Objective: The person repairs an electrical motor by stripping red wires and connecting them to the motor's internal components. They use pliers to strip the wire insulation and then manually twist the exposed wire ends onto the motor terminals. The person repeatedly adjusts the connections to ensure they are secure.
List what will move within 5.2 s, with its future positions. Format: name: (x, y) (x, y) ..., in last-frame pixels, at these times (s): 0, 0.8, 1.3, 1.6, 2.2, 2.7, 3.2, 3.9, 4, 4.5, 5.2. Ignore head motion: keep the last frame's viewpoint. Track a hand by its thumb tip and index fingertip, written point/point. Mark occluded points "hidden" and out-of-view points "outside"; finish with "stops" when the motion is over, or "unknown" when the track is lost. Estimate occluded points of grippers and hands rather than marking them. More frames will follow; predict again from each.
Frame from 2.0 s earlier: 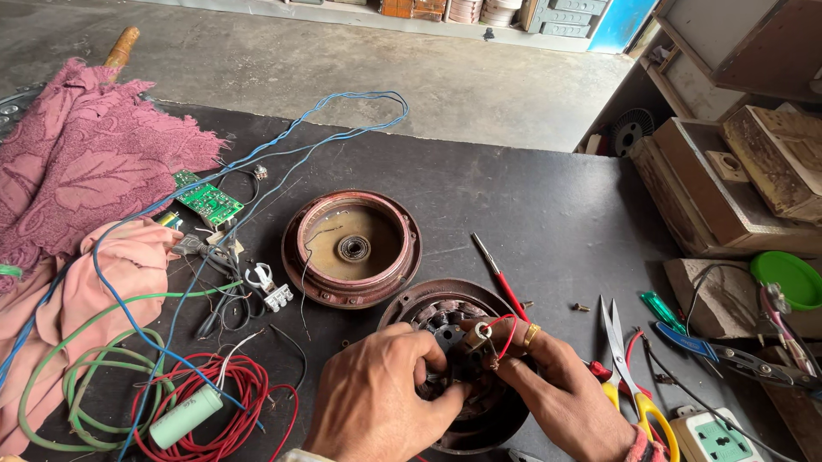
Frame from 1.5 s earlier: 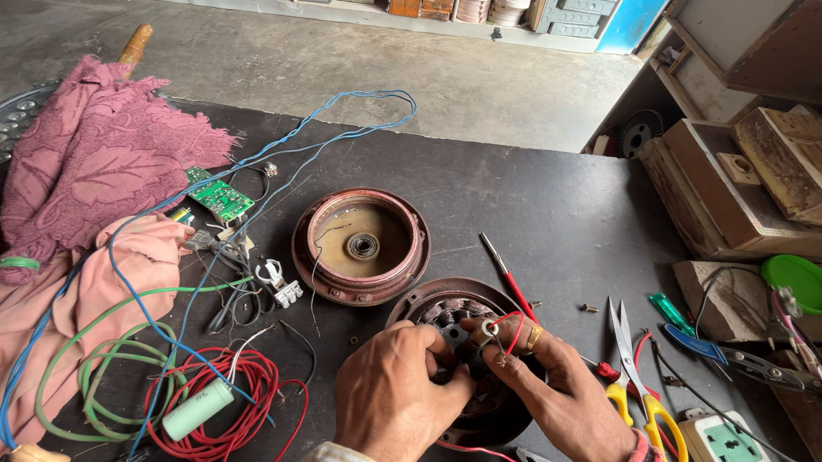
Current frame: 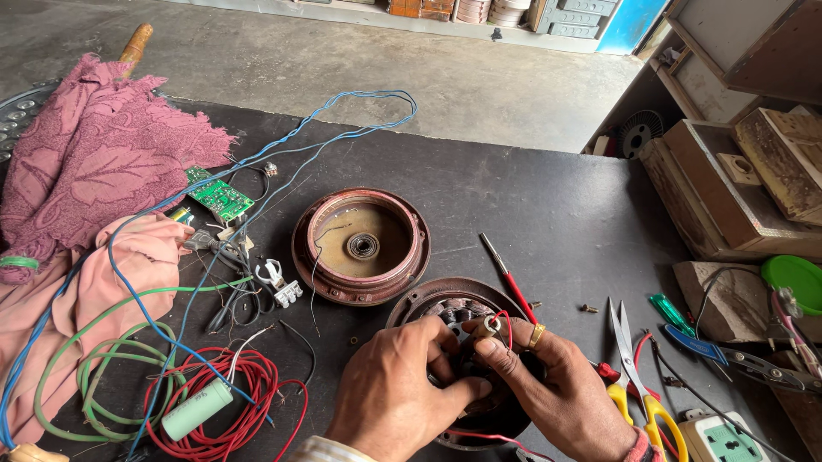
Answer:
motor stator with copper coils and shaft: (467, 341) (470, 345) (465, 345) (465, 345) (481, 350) (481, 352) (473, 358) (477, 359) (474, 358) (476, 364) (472, 365)
red and black lead wires: (507, 334) (490, 423) (486, 421) (483, 426) (490, 440) hidden hidden (470, 392) (468, 386) (483, 374) (481, 384)
left hand: (481, 387)/(452, 358) (463, 386)/(443, 373) (462, 402)/(440, 389) (461, 407)/(444, 390) (488, 344)/(485, 325) (483, 329)/(474, 319) (480, 329)/(472, 318) (485, 335)/(477, 321) (477, 333)/(475, 315) (483, 336)/(476, 319) (479, 343)/(477, 323)
right hand: (490, 349)/(468, 335) (489, 357)/(472, 334) (470, 385)/(467, 339) (471, 377)/(492, 340) (472, 384)/(510, 316) (475, 385)/(484, 353) (485, 404)/(479, 388) (478, 438)/(488, 418) (472, 423)/(478, 408) (503, 408)/(497, 387) (480, 427)/(485, 402)

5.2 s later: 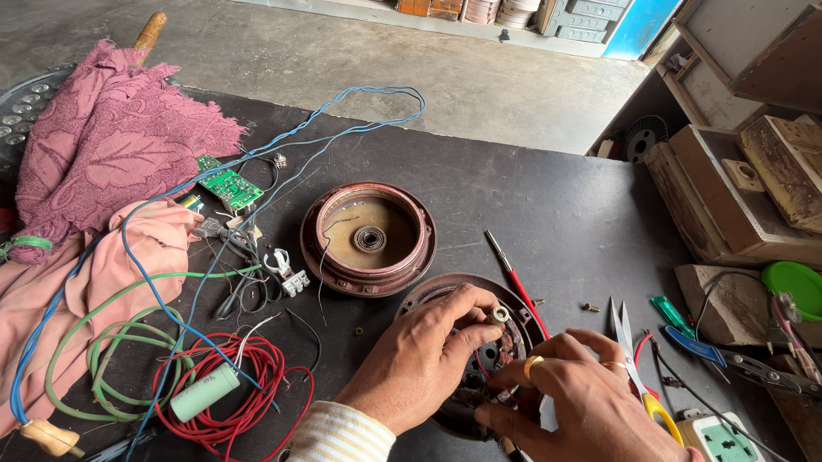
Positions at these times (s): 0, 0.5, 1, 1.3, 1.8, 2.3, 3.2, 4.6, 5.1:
motor stator with copper coils and shaft: (483, 354) (491, 359) (503, 344) stops
red and black lead wires: (488, 375) (566, 318) (590, 303) (489, 287) (489, 287) (489, 287) (489, 287) (489, 287) (518, 322)
left hand: (491, 333)/(489, 313) (497, 333)/(492, 315) (510, 435)/(495, 382) (520, 403)/(514, 387) (493, 390)/(488, 385) (484, 389)/(481, 378) (471, 380)/(475, 371) (484, 363)/(477, 365) (491, 421)/(482, 397)
right hand: (487, 416)/(492, 393) (565, 365)/(558, 362) (577, 304)/(569, 325) (588, 305)/(579, 327) (620, 362)/(630, 353) (592, 373)/(589, 336) (497, 396)/(489, 372) outside/(457, 459) (511, 391)/(504, 392)

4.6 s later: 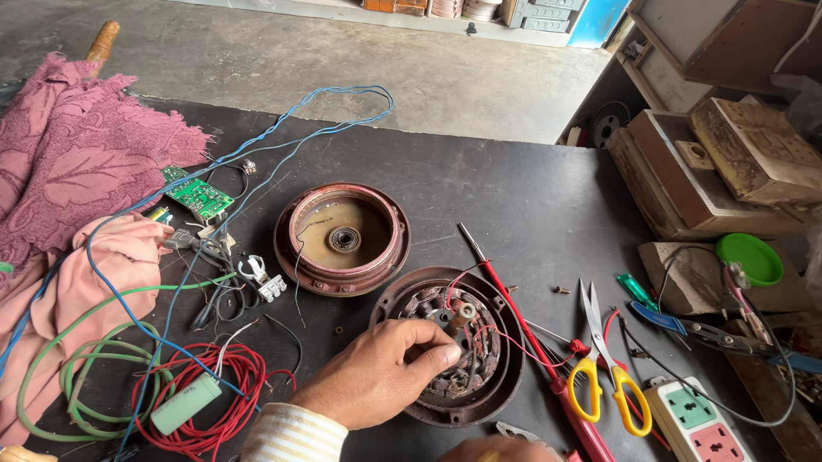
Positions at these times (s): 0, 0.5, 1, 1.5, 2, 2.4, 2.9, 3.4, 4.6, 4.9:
red and black lead wires: (455, 285) (488, 310) (469, 319) (519, 353) (548, 408) (464, 327) (417, 301) (408, 298) (416, 306) (423, 307)
left hand: (456, 351)/(451, 353) (464, 404)/(457, 383) (472, 346)/(476, 340) (492, 402)/(494, 403) (492, 340)/(498, 329) (466, 345)/(490, 334) (410, 271)/(438, 273) (385, 253)/(416, 260) (411, 260)/(440, 258) (414, 264)/(443, 268)
right hand: (444, 460)/(439, 443) (485, 375)/(480, 376) (468, 400)/(473, 386) (531, 341)/(524, 315) (564, 408)/(554, 401) (559, 290)/(526, 274) (538, 396)/(524, 389) (528, 455)/(501, 447) (563, 342)/(552, 346) (556, 308)/(561, 309)

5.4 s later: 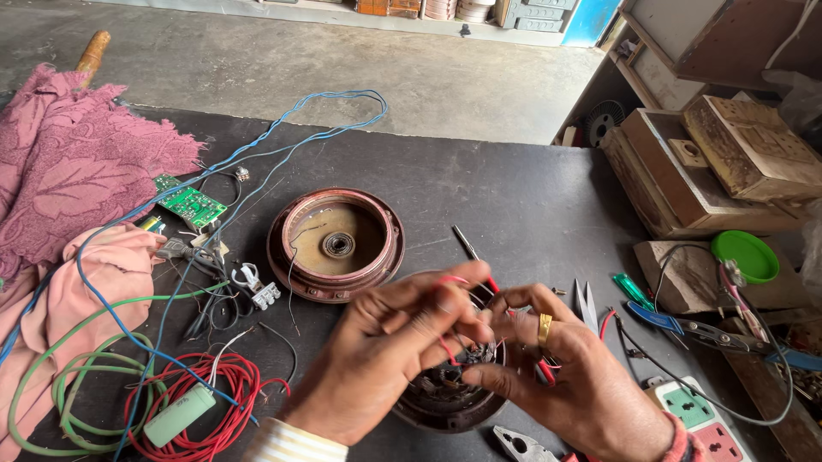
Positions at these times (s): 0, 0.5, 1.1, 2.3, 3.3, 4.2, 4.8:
red and black lead wires: (456, 308) (556, 362) (584, 408) (540, 320) (507, 328) (528, 311) (535, 310)
left hand: (447, 303)/(478, 278) (465, 333)/(465, 338) (454, 425)/(447, 403) (432, 393)/(442, 374) (431, 378)/(437, 366) (367, 386)/(354, 387) (422, 409)/(428, 362)
right hand: (474, 385)/(468, 346) (529, 412)/(521, 404) (529, 449)/(531, 436) (533, 380)/(526, 380) (455, 371)/(447, 369) (490, 349)/(478, 355) (494, 333)/(483, 343)

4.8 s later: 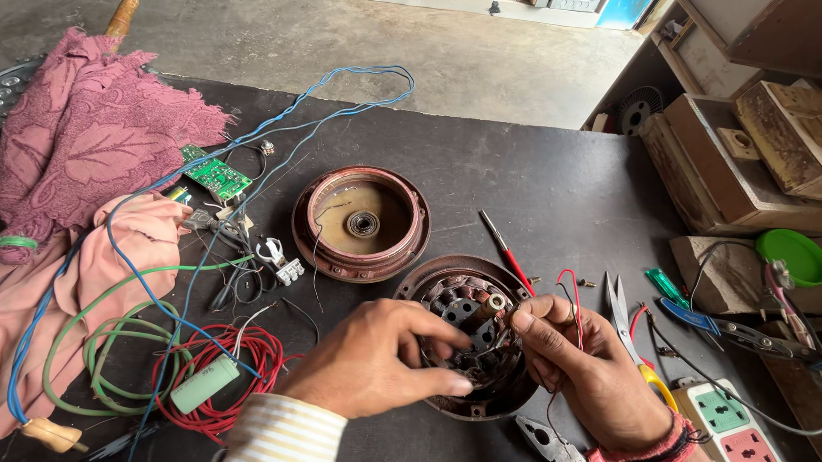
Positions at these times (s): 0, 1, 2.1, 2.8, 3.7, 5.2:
red and black lead wires: (573, 298) (623, 293) (629, 285) (631, 305) (531, 265) (492, 199)
left hand: (454, 390)/(459, 344) (462, 391)/(461, 373) (517, 359)/(503, 294) (557, 391)/(543, 340) (499, 340)/(498, 341) (436, 281)/(464, 272)
right hand: (528, 319)/(516, 328) (596, 285)/(583, 306) (609, 283)/(597, 303) (612, 292)/(598, 298) (614, 304)/(621, 301) (520, 344)/(512, 329)

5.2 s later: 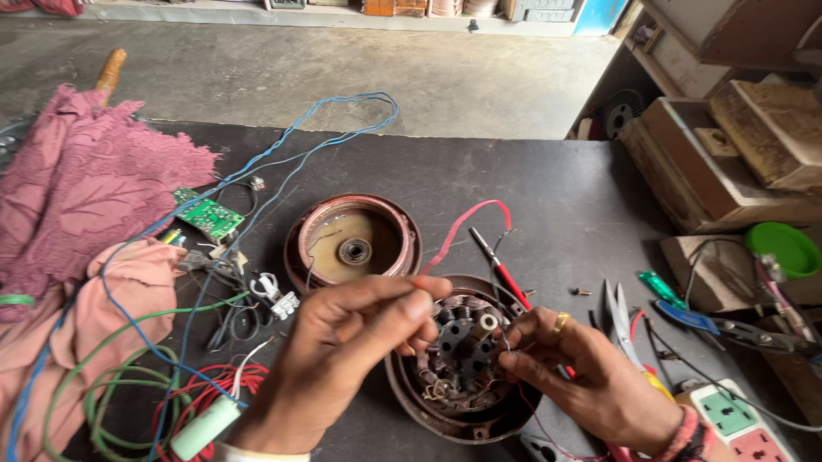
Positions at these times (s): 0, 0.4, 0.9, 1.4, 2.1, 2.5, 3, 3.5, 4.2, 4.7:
red and black lead wires: (467, 221) (488, 235) (437, 335) (452, 312) (479, 298) (470, 277) (485, 273) (482, 300) (449, 292) (449, 297)
left hand: (414, 309)/(443, 297) (388, 297)/(417, 271) (317, 312)/(388, 315) (358, 276)/(413, 273) (404, 266)/(429, 262) (378, 256)/(414, 255) (394, 312)/(426, 301) (440, 391)/(444, 366) (451, 384)/(438, 375) (445, 390)/(440, 379)
right hand: (511, 362)/(503, 346) (514, 354)/(511, 351) (517, 357)/(517, 359) (519, 358)/(515, 357) (517, 370)/(507, 354) (515, 359)/(508, 346) (510, 355)/(510, 348) (511, 353)/(506, 350) (517, 380)/(514, 382) (533, 402)/(515, 402)

